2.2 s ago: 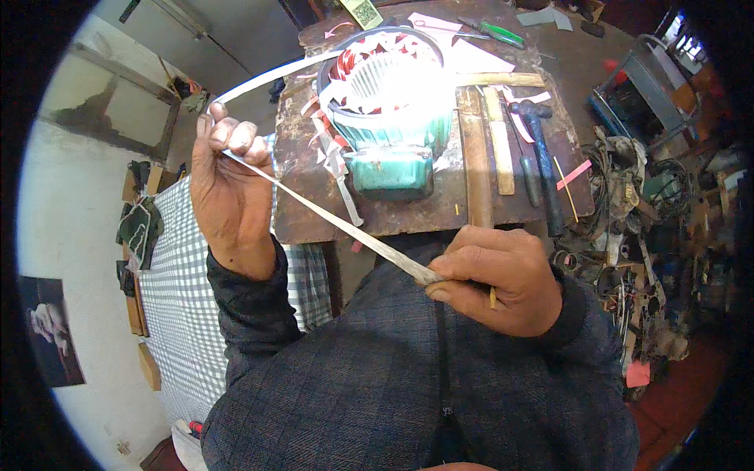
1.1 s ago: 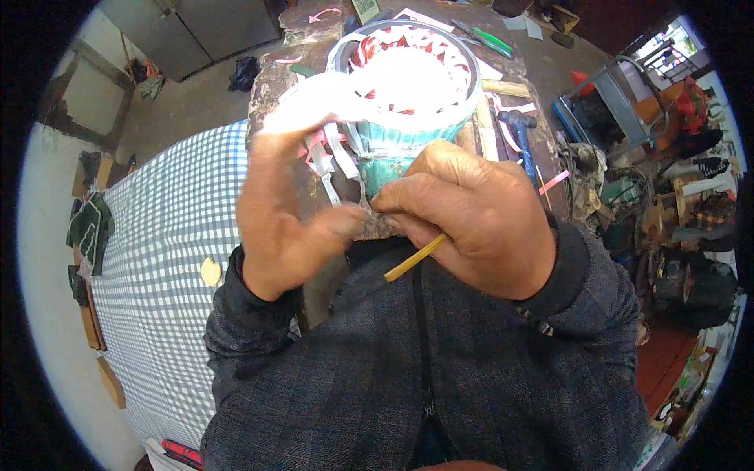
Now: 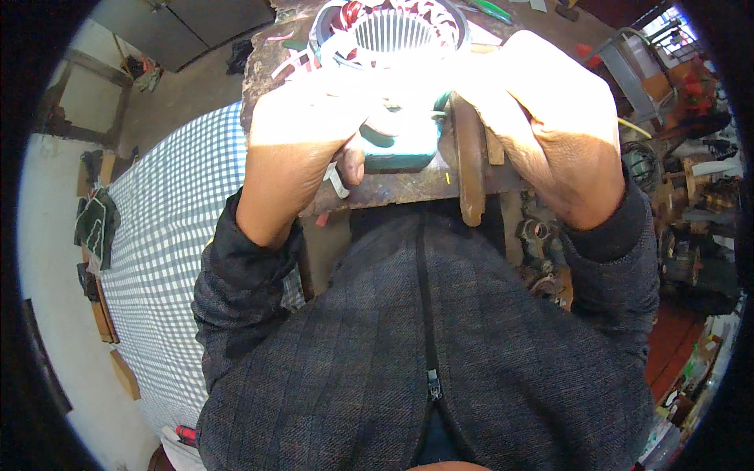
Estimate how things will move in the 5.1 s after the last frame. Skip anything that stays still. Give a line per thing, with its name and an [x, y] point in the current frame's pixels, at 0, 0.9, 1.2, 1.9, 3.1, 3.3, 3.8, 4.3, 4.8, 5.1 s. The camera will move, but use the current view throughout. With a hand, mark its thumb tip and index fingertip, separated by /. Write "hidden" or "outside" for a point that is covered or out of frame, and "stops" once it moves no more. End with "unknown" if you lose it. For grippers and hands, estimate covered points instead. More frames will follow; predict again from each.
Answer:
white binding tape: [395, 104] [398, 95] [387, 77] [346, 77] [351, 68] [352, 63] [341, 59] [345, 60] stops
thin bamboo stick: [630, 127] [616, 131] [610, 105] [592, 56] hidden hidden hidden [611, 73] [608, 77] [611, 81]
left hand: [353, 119]/[362, 116] [369, 108]/[371, 103] [362, 104]/[375, 100] [371, 114]/[373, 113] [406, 99]/[397, 103] [398, 91]/[399, 81] [398, 104]/[394, 86] [399, 104]/[392, 86] [397, 98]/[381, 108] [391, 97]/[397, 89]
right hand: [481, 136]/[495, 124] [463, 104]/[454, 80] [439, 107]/[411, 77] [366, 33]/[362, 22] [377, 22]/[383, 19] [372, 25]/[375, 17] [399, 28]/[383, 25] [401, 28]/[408, 13] [400, 30]/[411, 23] [412, 34]/[410, 19]

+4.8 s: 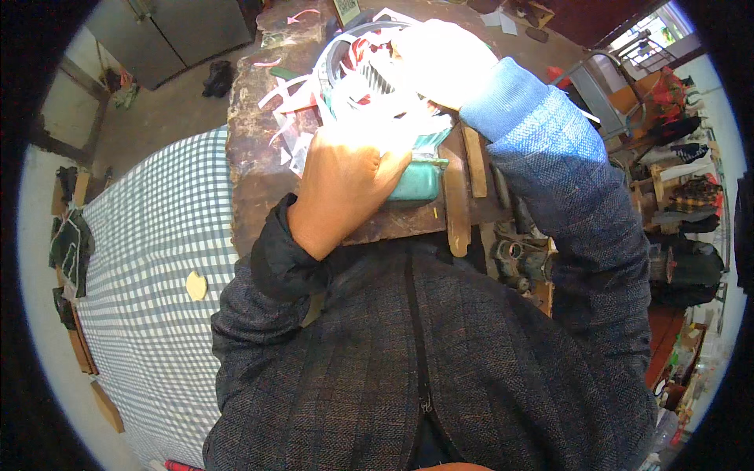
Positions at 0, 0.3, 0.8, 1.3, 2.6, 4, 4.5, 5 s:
white binding tape: [348, 97] [347, 101] [351, 99] [346, 95] [342, 103] [359, 139] [343, 128] [335, 119]
thin bamboo stick: [589, 117] [592, 120] hidden hidden [581, 107] outside outside [513, 2]
left hand: [404, 144]/[386, 152] [398, 143]/[403, 134] [403, 139]/[388, 144] [405, 145]/[404, 137] [400, 148]/[391, 119] [298, 158]/[286, 130] [308, 53]/[309, 30] [303, 50]/[302, 33]
right hand: [397, 68]/[406, 59] [409, 73]/[405, 56] [375, 76]/[373, 62] [375, 66]/[375, 53] [380, 72]/[372, 45] [365, 38]/[365, 35] [387, 14]/[388, 5] [379, 30]/[374, 22]

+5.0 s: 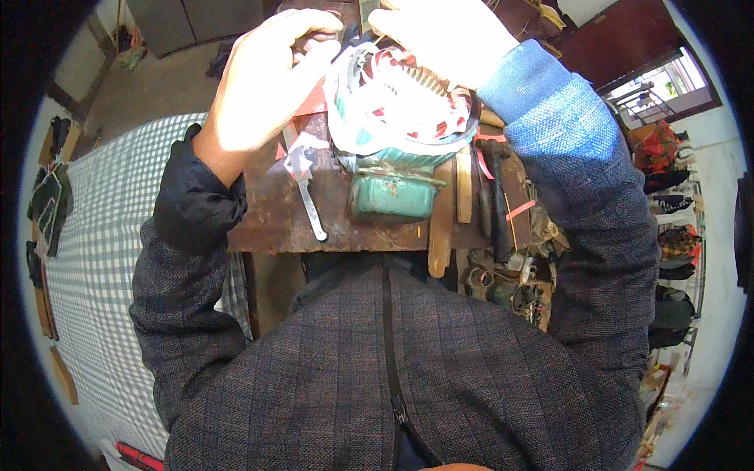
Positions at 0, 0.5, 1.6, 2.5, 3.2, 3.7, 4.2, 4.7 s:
white binding tape: [342, 124] [346, 132] [342, 96] [348, 54] [273, 13] [248, 115] [345, 73] [412, 21]
thin bamboo stick: [535, 44] [528, 72] [510, 54] [424, 70] [412, 27] [391, 28] [385, 42] [393, 42]
left hand: [332, 48]/[333, 31] [362, 57]/[359, 47] [307, 131]/[306, 129] [344, 45]/[340, 43] outside [175, 30]/[161, 24] [338, 76]/[318, 83] outside
right hand: [405, 46]/[400, 36] [410, 55]/[408, 43] [385, 109]/[377, 77] [458, 28]/[407, 14] [404, 66]/[400, 71] [387, 68]/[385, 65] [393, 81]/[386, 66] [401, 71]/[389, 54]

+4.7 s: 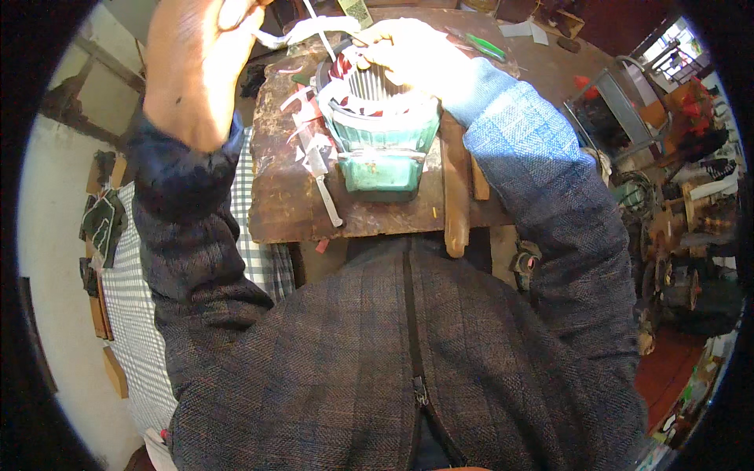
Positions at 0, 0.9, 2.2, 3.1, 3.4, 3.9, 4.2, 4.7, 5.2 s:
white binding tape: [304, 29] [510, 179] [267, 38] [323, 80] [297, 51] [599, 167] [468, 167] [440, 118] [467, 117]
thin bamboo stick: [359, 40] hidden [403, 68] hidden hidden [387, 21] [507, 165] [458, 119] [515, 122]
green electric motor stator: [381, 113] [381, 113] [381, 113] [381, 113] [381, 113] [381, 113] [388, 110] [360, 113] [367, 114]
left hand: outside [544, 282]/[567, 245] [305, 70]/[288, 38] [293, 30]/[275, 65] outside/[272, 8] [491, 174]/[519, 143] [365, 90]/[363, 61] [321, 76]/[320, 71] [317, 75]/[317, 59]
right hand: [372, 63]/[361, 51] [450, 122]/[422, 102] [367, 38]/[368, 40] [348, 25]/[353, 31] outside/[342, 9] [415, 78]/[418, 107] [446, 108]/[435, 99] [451, 148]/[434, 121] [498, 152]/[474, 156]

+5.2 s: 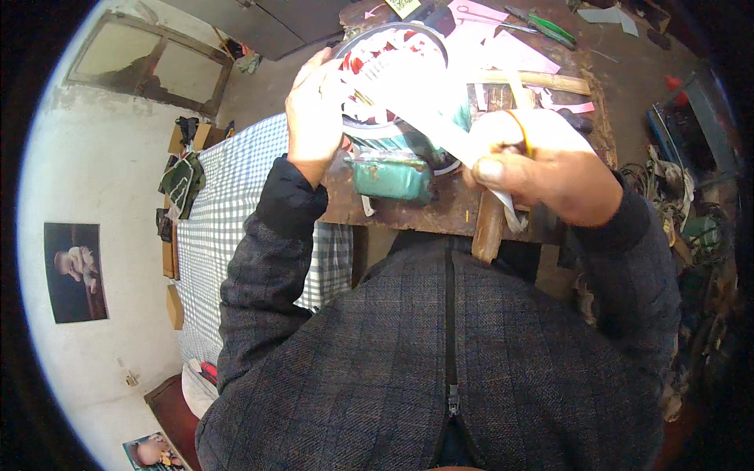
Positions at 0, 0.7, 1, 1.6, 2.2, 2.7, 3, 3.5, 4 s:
white binding tape: [442, 130] [507, 62] [520, 167] [394, 250] [232, 234] [280, 181] [281, 173] [315, 143] [320, 116]
thin bamboo stick: [522, 132] [686, 90] [711, 257] [599, 372] [407, 447] [526, 259] [518, 228] [544, 145] [555, 83]
left hand: [333, 75]/[336, 58] [355, 76]/[348, 50] [354, 78]/[347, 48] [322, 182]/[346, 151] [283, 340]/[286, 314] [273, 208]/[281, 187] [276, 203]/[284, 198] [308, 170]/[316, 178] [337, 158]/[344, 149]
right hand: [482, 173]/[470, 171] [633, 100]/[602, 91] [619, 292]/[621, 267] [519, 346]/[520, 323] [338, 335]/[325, 318] [361, 216]/[365, 188] [363, 210]/[376, 189] [355, 182]/[344, 152] [378, 83]/[359, 76]

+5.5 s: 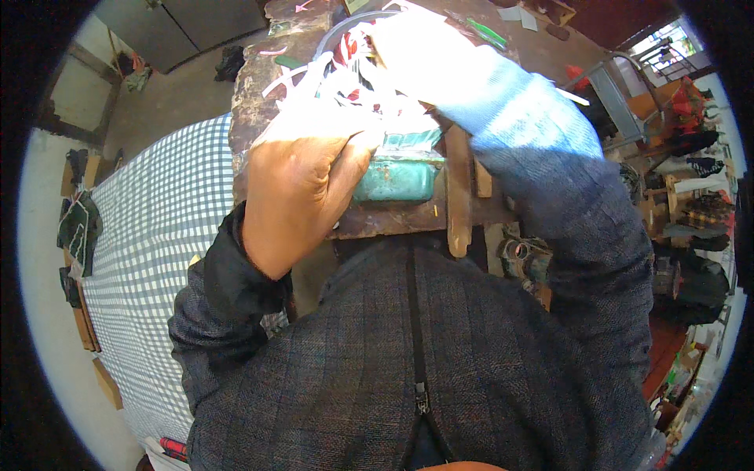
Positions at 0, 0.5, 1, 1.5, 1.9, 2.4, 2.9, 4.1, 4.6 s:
white binding tape: [320, 82] [323, 76] [324, 72] [324, 71] [322, 72] [324, 70] [313, 109] [314, 97] [311, 105]
thin bamboo stick: [570, 97] [611, 108] [590, 97] [565, 96] [590, 95] [585, 97] [575, 96] hidden [604, 102]
left hand: [364, 145]/[357, 134] [373, 130]/[373, 107] [374, 131]/[374, 112] [382, 125]/[376, 113] [384, 123]/[377, 110] [390, 146]/[377, 122] [278, 94]/[278, 69] [308, 95]/[315, 62] [308, 87]/[310, 74]
right hand: [381, 64]/[365, 43] [421, 53]/[386, 47] [399, 46]/[359, 58] [375, 63]/[365, 49] [396, 61]/[375, 48] [390, 67]/[366, 55] [379, 59]/[374, 37] [363, 44]/[367, 37] [402, 58]/[394, 38]

